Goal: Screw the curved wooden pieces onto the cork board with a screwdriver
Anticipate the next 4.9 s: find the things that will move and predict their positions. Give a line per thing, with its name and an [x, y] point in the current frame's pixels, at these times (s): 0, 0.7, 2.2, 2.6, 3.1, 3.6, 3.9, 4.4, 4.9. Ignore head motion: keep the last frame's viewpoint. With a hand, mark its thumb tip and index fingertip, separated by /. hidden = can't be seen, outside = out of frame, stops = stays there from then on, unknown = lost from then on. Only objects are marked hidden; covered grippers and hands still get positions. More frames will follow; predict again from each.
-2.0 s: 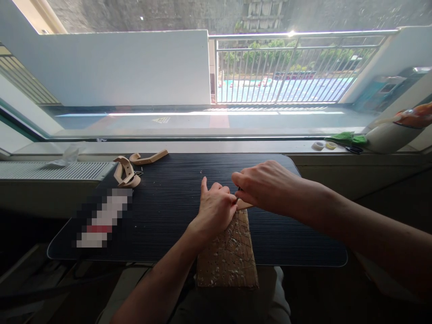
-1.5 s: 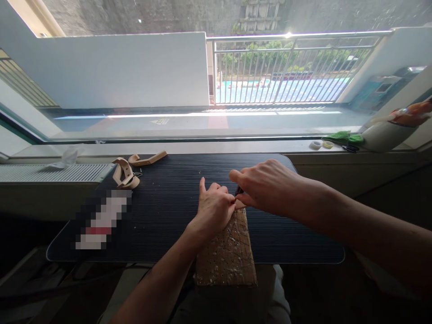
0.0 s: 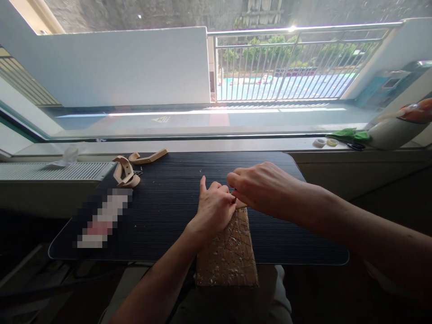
small black-handled screwdriver: [234, 192] [238, 192] [238, 193] [236, 192] [237, 196] [237, 198] [237, 199] stops
rectangular cork board: [227, 248] [226, 248] [227, 248] [228, 247] [226, 248] [226, 265] stops
curved wooden piece: [241, 204] [239, 204] [242, 204] [242, 203] [239, 205] [239, 217] [241, 217] [245, 213] [246, 213]
left hand: [237, 201]/[235, 205] [237, 201]/[235, 206] [236, 202]/[234, 207] [236, 201]/[235, 206] [235, 207]/[233, 208] [236, 215]/[237, 211] [239, 212]/[240, 209] [239, 211]/[235, 215] [240, 211]/[235, 214]
right hand: [240, 188]/[240, 189] [242, 191]/[242, 191] [244, 189]/[246, 194] [241, 190]/[243, 193] [243, 193]/[242, 196] [239, 202]/[239, 207] [239, 204]/[242, 205] [245, 202]/[243, 201] [246, 202]/[246, 202]

